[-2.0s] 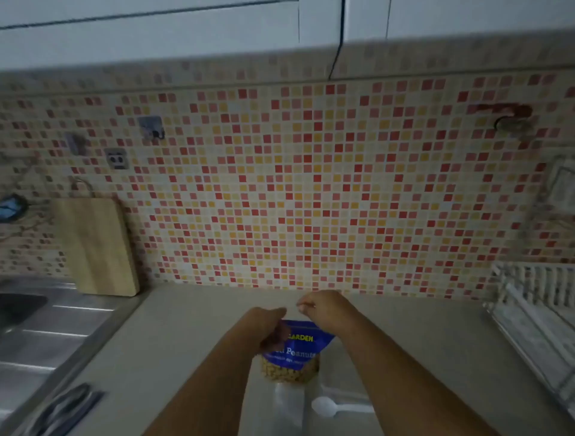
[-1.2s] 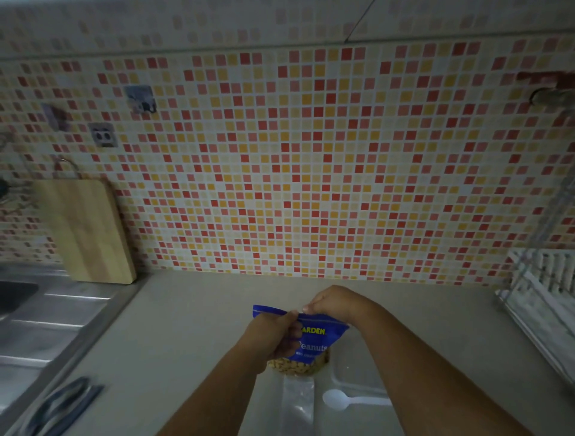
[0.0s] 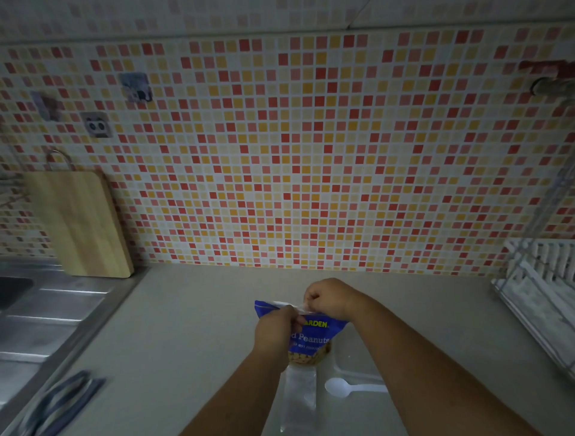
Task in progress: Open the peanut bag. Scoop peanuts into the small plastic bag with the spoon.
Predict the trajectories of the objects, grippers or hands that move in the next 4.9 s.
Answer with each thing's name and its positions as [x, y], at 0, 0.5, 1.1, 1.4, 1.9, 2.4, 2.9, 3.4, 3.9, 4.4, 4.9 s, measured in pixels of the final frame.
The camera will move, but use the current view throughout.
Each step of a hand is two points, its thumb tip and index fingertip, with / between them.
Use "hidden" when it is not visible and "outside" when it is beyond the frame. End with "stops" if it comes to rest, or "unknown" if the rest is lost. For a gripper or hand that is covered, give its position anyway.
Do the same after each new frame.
white plastic spoon: [352, 387] [352, 387] [352, 387] [352, 387] [343, 388] [343, 393] [312, 305] [314, 310] [316, 314] stops
small clear plastic bag: [299, 399] [299, 399] [299, 399] [299, 399] [299, 399] [299, 399] [299, 399] [299, 399] [296, 394] [296, 398] [292, 387]
left hand: [298, 317]/[303, 322] [292, 322]/[299, 326] [279, 289]/[296, 300] [272, 290]/[284, 301] [270, 292]/[283, 302] [269, 294]/[282, 303] [270, 295]/[282, 303] [271, 293]/[284, 302] [281, 374]/[283, 382] [282, 385]/[285, 379] [292, 371]/[299, 368]
right hand: [307, 305]/[305, 308] [316, 280]/[312, 282] [314, 279]/[313, 286] [331, 281]/[325, 292] [353, 384]/[357, 379] [359, 401]/[354, 392] [334, 303]/[320, 298] [301, 314]/[301, 306] [325, 405]/[328, 414] [309, 391]/[313, 392] [300, 370]/[298, 372]

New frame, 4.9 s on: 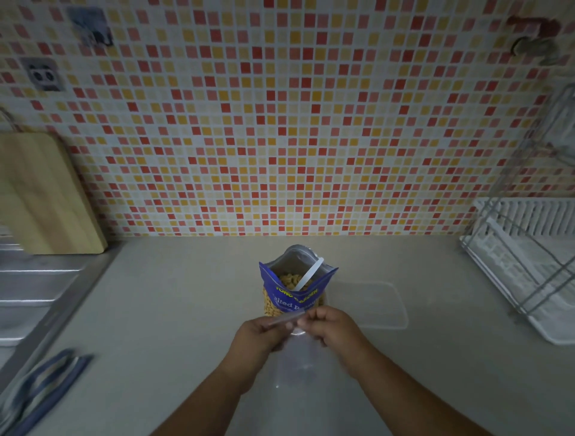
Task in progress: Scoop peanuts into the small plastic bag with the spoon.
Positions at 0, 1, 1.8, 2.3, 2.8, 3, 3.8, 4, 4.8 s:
white plastic spoon: [309, 274] hidden [300, 264] [300, 276] [307, 271] [312, 268] [300, 235] [309, 204] [303, 275]
small clear plastic bag: [295, 340] [296, 267] [274, 260] [275, 262] [263, 251] [266, 252] [289, 250] [269, 239] [271, 261]
left hand: [292, 327]/[298, 324] [316, 276]/[316, 251] [288, 265]/[278, 249] [289, 269]/[282, 255] [278, 253]/[268, 241] [282, 259]/[271, 239] [305, 249]/[292, 237] [284, 236]/[274, 231] [286, 254]/[275, 247]
right hand: [300, 325]/[299, 327] [309, 261]/[288, 257] [312, 259]/[310, 245] [311, 263]/[311, 261] [342, 270]/[338, 275] [354, 267]/[347, 268] [311, 212]/[303, 219] [333, 183]/[323, 186] [326, 259]/[322, 268]

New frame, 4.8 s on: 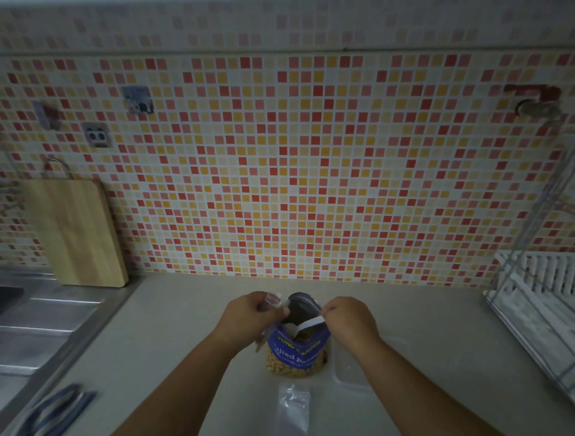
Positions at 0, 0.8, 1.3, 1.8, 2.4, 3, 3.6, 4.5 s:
white plastic spoon: [306, 325] [333, 295] [295, 278] [315, 329] [325, 328] [325, 328] [325, 328] hidden
small clear plastic bag: [270, 310] [286, 306] [287, 294] [279, 325] [356, 402] [349, 428] [352, 420] [352, 420]
small clear plastic bag: hidden hidden hidden hidden [296, 426] [300, 420] [318, 380] [304, 328]
left hand: [286, 303]/[277, 295] [297, 311]/[289, 285] [300, 289]/[292, 287] [272, 296]/[294, 279] [306, 369]/[310, 384] [282, 396]/[287, 398] [315, 358]/[322, 351] [323, 332]/[324, 303]
right hand: [329, 310]/[326, 319] [368, 286]/[371, 298] [295, 263]/[295, 259] [307, 299]/[304, 298] [351, 365]/[354, 377] [350, 396]/[353, 420] [320, 343]/[317, 345] [318, 311]/[301, 304]

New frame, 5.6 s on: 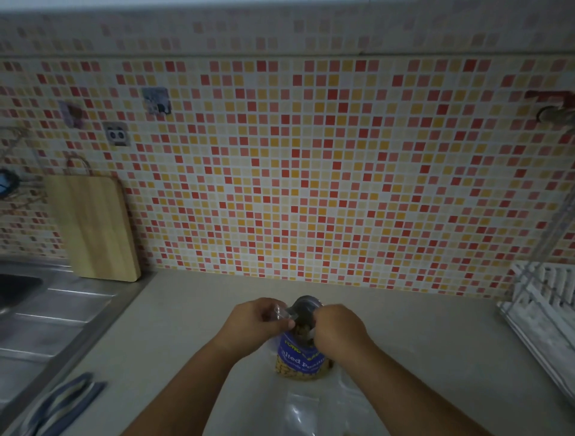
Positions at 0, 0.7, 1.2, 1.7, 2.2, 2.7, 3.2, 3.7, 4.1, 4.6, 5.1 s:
white plastic spoon: [311, 333] [321, 324] [342, 302] [319, 294] [308, 315] [315, 327] [340, 308] [328, 295] [313, 275] [320, 334] [318, 333]
small clear plastic bag: [281, 316] [271, 304] [288, 313] [304, 308] [281, 307] [280, 310] [287, 311] [307, 308] [297, 310] [293, 323] [356, 382]
left hand: [291, 321]/[288, 308] [283, 305]/[277, 292] [302, 320]/[292, 287] [318, 313]/[311, 298] [293, 302]/[282, 294] [292, 307]/[284, 298] [297, 316]/[289, 291] [320, 315]/[316, 298] [307, 297]/[304, 291] [290, 290]/[313, 281] [329, 348]/[348, 353]
right hand: [319, 335]/[320, 315] [351, 324]/[351, 330] [375, 293]/[372, 298] [333, 274]/[326, 279] [324, 310]/[316, 307] [338, 324]/[335, 329] [375, 305]/[376, 315] [355, 273]/[347, 282] [342, 261]/[329, 259] [318, 303]/[312, 298] [358, 363]/[355, 365]

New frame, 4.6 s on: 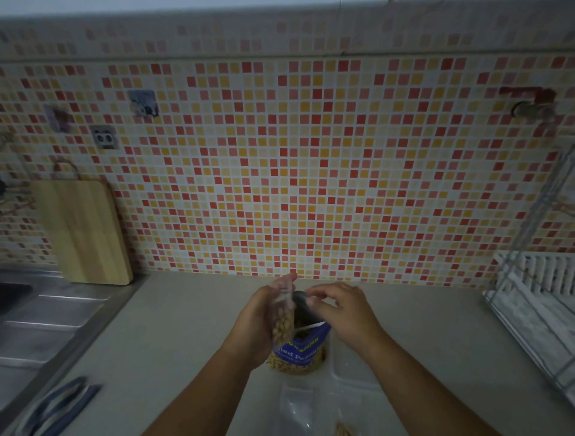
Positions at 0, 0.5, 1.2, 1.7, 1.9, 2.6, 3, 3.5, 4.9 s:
small clear plastic bag: [282, 316] [344, 368] [349, 425] [329, 427] [331, 426] stops
small clear plastic bag: hidden [296, 421] [296, 421] [286, 410] [287, 406] [302, 347] [309, 322] [305, 319] [277, 304]
left hand: [280, 285]/[302, 275] [319, 339]/[338, 343] [293, 404]/[282, 383] [273, 397]/[275, 386] [273, 397]/[277, 384] [305, 342]/[291, 347] [303, 311]/[300, 312] [319, 324]/[319, 300] [288, 303]/[281, 291]
right hand: [308, 297]/[302, 291] [347, 352]/[344, 353] [347, 399]/[350, 414] [329, 399]/[329, 409] [328, 401]/[336, 395] [312, 316]/[314, 324] [317, 308]/[309, 308] [316, 306]/[296, 300] [316, 315]/[318, 300]

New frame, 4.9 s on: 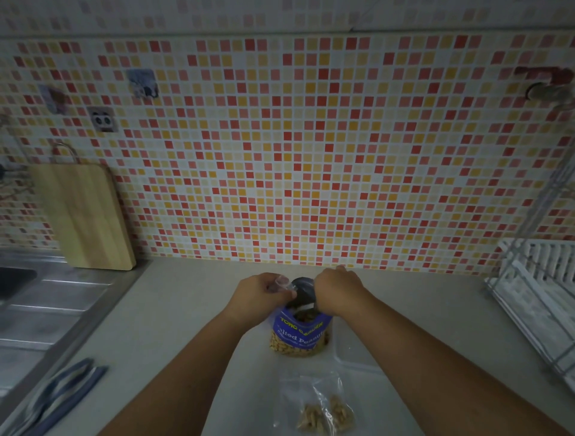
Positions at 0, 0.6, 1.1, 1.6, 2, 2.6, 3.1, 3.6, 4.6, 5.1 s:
white plastic spoon: [306, 307] [312, 305] [316, 304] [335, 287] [332, 282] [315, 261] [307, 301] [303, 311] [342, 279] [329, 281]
small clear plastic bag: [282, 289] [280, 287] [275, 282] [285, 288] [297, 289] [297, 281] [280, 278] [279, 287] [291, 288] [303, 289]
left hand: [293, 288]/[286, 276] [293, 285]/[286, 278] [287, 278]/[283, 274] [296, 295]/[289, 269] [308, 298]/[301, 274] [306, 283]/[301, 271] [290, 261]/[296, 253] [289, 273]/[294, 266] [302, 294]/[296, 269] [317, 297]/[310, 275]
right hand: [320, 300]/[322, 286] [302, 312]/[313, 297] [337, 306]/[337, 305] [370, 289]/[365, 279] [364, 281]/[356, 273] [340, 244]/[327, 247] [315, 293]/[315, 290] [315, 298]/[315, 298] [379, 282]/[373, 276] [354, 266]/[353, 269]

